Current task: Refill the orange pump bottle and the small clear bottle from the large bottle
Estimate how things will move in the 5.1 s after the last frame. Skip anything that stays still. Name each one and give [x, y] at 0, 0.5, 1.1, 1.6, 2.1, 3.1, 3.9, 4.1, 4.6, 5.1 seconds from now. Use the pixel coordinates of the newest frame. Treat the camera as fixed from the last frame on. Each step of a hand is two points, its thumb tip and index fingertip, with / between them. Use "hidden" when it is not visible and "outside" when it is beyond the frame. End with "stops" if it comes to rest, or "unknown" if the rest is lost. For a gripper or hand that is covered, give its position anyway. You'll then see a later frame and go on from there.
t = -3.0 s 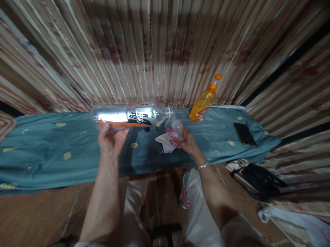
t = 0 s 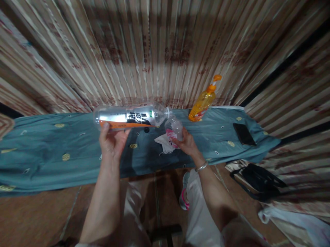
large clear bottle with silver and orange label: [130, 117] [129, 116] [131, 120] [127, 119] [121, 118] [120, 119] [121, 118] [122, 118] [125, 117] [126, 115]
small clear bottle: [176, 127] [176, 126] [175, 126] [172, 127] [167, 126] [165, 125] [167, 127] stops
left hand: [111, 120]/[112, 115] [109, 119]/[112, 120] [110, 119]/[113, 119] [100, 119]/[109, 116] [95, 120]/[104, 116] [96, 118]/[102, 118] [98, 118]/[103, 117] [99, 117]/[103, 118] [101, 117]/[105, 118] [101, 112]/[106, 112]
right hand: [170, 138]/[174, 129] [169, 137]/[175, 128] [170, 135]/[176, 127] [168, 135]/[175, 125] [164, 133]/[171, 124] stops

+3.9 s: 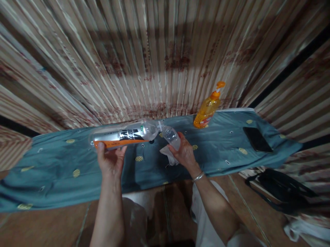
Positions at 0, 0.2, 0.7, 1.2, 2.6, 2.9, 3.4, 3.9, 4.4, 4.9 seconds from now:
left hand: [102, 138]/[108, 135] [103, 138]/[108, 136] [105, 137]/[110, 137] [105, 132]/[110, 131] stops

